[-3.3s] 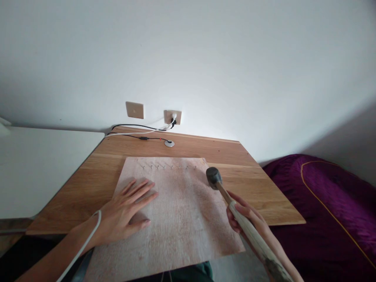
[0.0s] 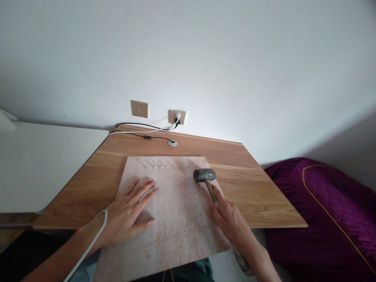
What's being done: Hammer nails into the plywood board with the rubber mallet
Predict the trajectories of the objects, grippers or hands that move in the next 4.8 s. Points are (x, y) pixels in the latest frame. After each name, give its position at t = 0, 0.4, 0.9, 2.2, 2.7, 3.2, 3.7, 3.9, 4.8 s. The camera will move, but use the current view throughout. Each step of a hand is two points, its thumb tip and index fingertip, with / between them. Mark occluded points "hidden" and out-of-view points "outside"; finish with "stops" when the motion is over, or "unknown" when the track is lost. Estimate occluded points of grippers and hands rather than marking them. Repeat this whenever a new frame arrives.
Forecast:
rubber mallet with wooden handle: (211, 190) (211, 190) (210, 190) (202, 222) (216, 223) (228, 200) (217, 200) stops
left hand: (152, 218)/(160, 190) (153, 219)/(160, 192) (152, 218)/(160, 193) (153, 217)/(159, 192) (153, 216)/(160, 192) (152, 216)/(160, 192) (158, 210)/(162, 191) (183, 176)/(184, 173) (203, 162)/(200, 162)
right hand: (213, 203)/(209, 186) (213, 203)/(211, 185) (212, 201)/(209, 184) (212, 243)/(203, 213) (226, 243)/(217, 214) (232, 215)/(228, 196) (223, 215)/(218, 193) stops

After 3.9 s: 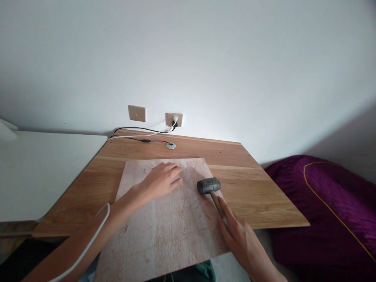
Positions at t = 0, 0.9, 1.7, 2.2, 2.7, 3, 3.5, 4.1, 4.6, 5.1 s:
left hand: (181, 179)/(182, 175) (201, 164)/(198, 164) (178, 167)/(183, 171) (176, 165)/(180, 171) (181, 162)/(181, 167) (185, 167)/(186, 169) (184, 165)/(186, 170) (186, 165)/(187, 169) (188, 165)/(187, 169) (190, 161)/(189, 162)

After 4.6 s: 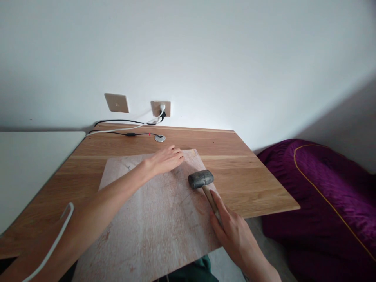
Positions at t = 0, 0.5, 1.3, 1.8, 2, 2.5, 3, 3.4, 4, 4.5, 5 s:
left hand: (178, 159)/(177, 163) (180, 154)/(178, 155) (159, 163)/(159, 167) (158, 160)/(160, 165) (159, 159)/(160, 163) (160, 158)/(160, 160) (160, 162)/(156, 163) (150, 163)/(151, 169) (153, 161)/(151, 165) (160, 155)/(154, 156) (144, 165)/(144, 170)

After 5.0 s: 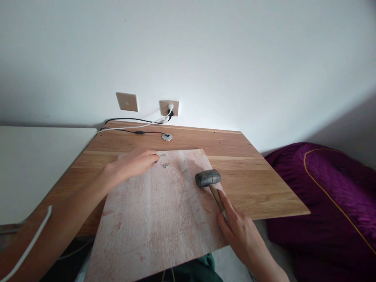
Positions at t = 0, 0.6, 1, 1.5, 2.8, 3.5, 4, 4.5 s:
left hand: (152, 162)/(152, 167) (156, 160)/(154, 162) (163, 149)/(158, 152) (156, 152)/(160, 155) (147, 160)/(146, 167) (144, 165)/(143, 165) (138, 161)/(137, 167) (164, 172)/(162, 165)

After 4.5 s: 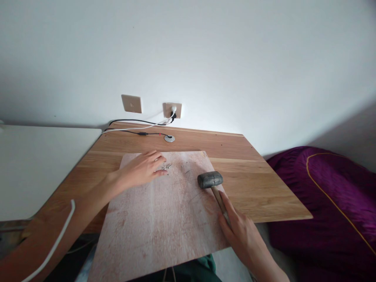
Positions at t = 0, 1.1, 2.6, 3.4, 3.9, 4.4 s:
rubber mallet with wooden handle: (217, 196) (215, 196) (116, 188) stops
plywood board: (166, 207) (166, 207) (160, 201) (109, 187) stops
bunch of small metal nails: (166, 167) (169, 175) (183, 174) stops
left hand: (167, 173)/(165, 166) (171, 206)/(178, 176) (92, 228)/(93, 212) (8, 229)/(15, 209) (24, 209)/(31, 198) unknown
right hand: (223, 211)/(219, 192) (219, 213)/(216, 192) (206, 216)/(206, 200) (138, 220)/(139, 201) (148, 217)/(144, 205) (148, 218)/(144, 203)

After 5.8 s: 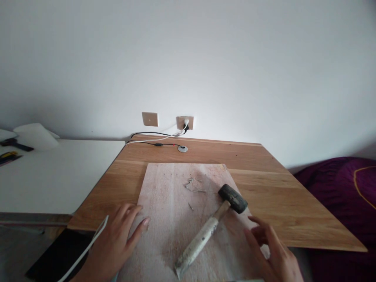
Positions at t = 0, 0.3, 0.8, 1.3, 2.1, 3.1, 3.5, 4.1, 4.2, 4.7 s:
rubber mallet with wooden handle: (217, 216) (217, 216) (220, 211) (225, 213) (225, 211) (241, 216) (246, 195) (242, 194) stops
left hand: (145, 220)/(144, 210) (186, 191)/(188, 186) (202, 187)/(202, 187) (212, 172)/(216, 173) (217, 173)/(217, 173) (213, 174)/(217, 174) (213, 174)/(220, 172) (216, 175)/(215, 174) stops
right hand: (247, 231)/(246, 218) (215, 222)/(210, 208) (217, 211)/(211, 209) (217, 211)/(216, 219) (216, 212)/(216, 219) (240, 212)/(241, 219) (237, 190)/(239, 189) (236, 191)/(233, 188) stops

